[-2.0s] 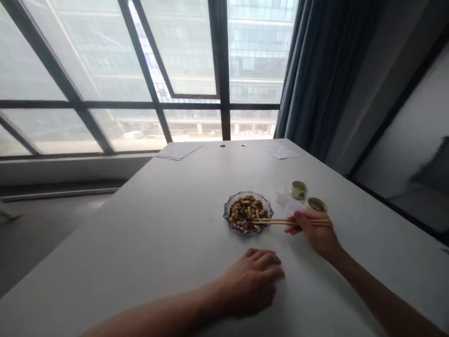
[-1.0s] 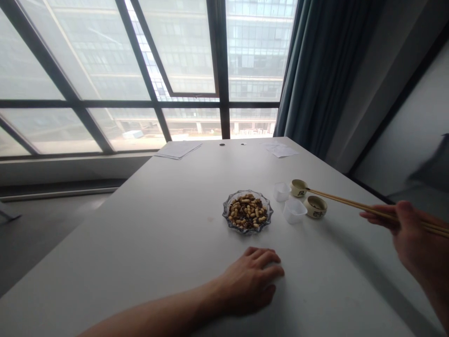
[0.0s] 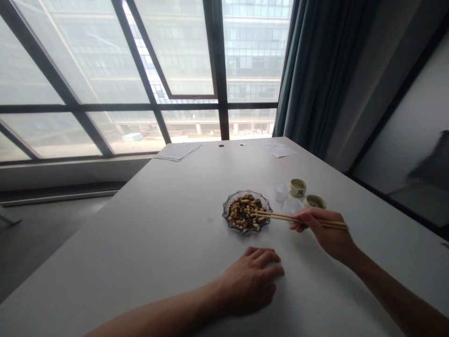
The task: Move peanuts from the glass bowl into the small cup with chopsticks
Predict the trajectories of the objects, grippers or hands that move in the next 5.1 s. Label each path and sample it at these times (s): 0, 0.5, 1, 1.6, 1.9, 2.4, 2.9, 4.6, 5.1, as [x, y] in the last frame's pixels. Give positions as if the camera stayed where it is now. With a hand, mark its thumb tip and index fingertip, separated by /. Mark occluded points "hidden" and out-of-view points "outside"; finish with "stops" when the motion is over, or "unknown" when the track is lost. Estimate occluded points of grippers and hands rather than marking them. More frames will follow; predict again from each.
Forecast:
pair of wooden chopsticks: [300, 219] [282, 220] [299, 211] [370, 225] [374, 222] [279, 219] [277, 214] hidden [385, 217]
right hand: [298, 212]/[293, 220] [281, 212]/[278, 223] [302, 200]/[295, 209] [376, 211]/[367, 219] [379, 208]/[365, 215] [275, 207]/[273, 222] [276, 203]/[273, 214] unknown

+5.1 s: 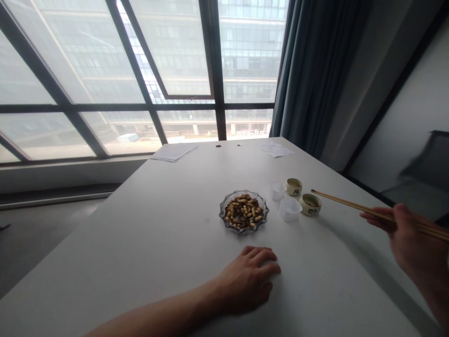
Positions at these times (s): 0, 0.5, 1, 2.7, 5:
pair of wooden chopsticks: [377, 214] [364, 210] [278, 218] [377, 214] hidden
right hand: [388, 199]/[376, 211] [365, 198]/[354, 205] [274, 209]/[272, 223] [395, 201]/[383, 215] unknown

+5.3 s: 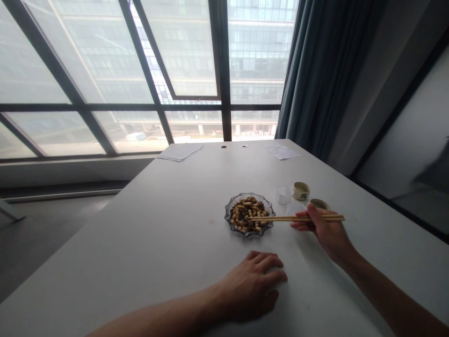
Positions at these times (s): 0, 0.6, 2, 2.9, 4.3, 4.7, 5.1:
pair of wooden chopsticks: [296, 218] [390, 225] [288, 220] [392, 225] [290, 222] [331, 217] [377, 212]
right hand: [310, 201]/[302, 212] [407, 216]/[391, 226] [281, 209]/[280, 221] [409, 212]/[394, 225] [290, 209]/[284, 221] unknown

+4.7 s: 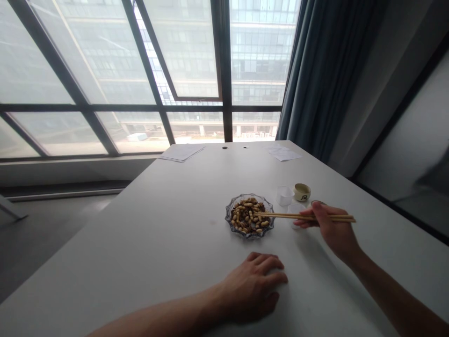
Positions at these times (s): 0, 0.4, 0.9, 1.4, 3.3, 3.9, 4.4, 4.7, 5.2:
pair of wooden chopsticks: [332, 219] [379, 215] [389, 232] [307, 223] hidden [355, 210] [397, 238] [392, 232] [289, 219]

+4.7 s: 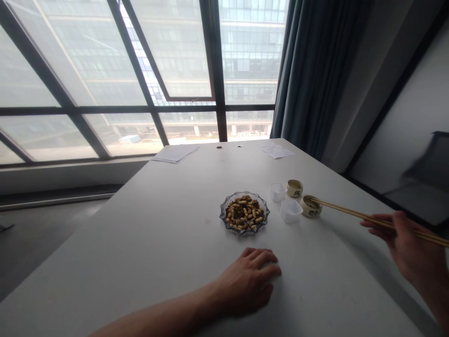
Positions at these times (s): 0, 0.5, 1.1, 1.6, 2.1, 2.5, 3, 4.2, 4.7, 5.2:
pair of wooden chopsticks: [377, 222] [280, 214] [273, 209] [269, 214] [294, 200] [361, 201] [370, 212] [381, 218] [278, 224] [275, 221]
right hand: [387, 207]/[375, 218] [272, 196]/[275, 213] [264, 196]/[267, 210] [258, 207]/[265, 222] [287, 187]/[284, 205] [376, 185]/[358, 196] [367, 194]/[360, 206] [388, 209]/[387, 215] [275, 217]/[273, 228] [271, 217]/[268, 227]

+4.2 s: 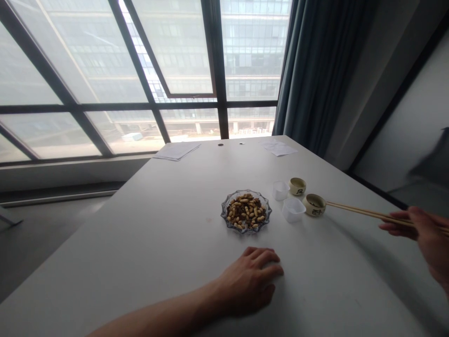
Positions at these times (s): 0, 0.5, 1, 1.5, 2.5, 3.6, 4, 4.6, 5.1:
pair of wooden chopsticks: [387, 218] [280, 224] [277, 221] [289, 218] [297, 214] [360, 210] [270, 204] [281, 212] [281, 212]
right hand: [395, 209]/[394, 215] [278, 217]/[275, 228] [273, 217]/[270, 227] [285, 203]/[283, 218] [296, 199]/[290, 210] [356, 194]/[345, 203] [255, 189]/[266, 207] [271, 201]/[276, 215] [272, 198]/[275, 211]

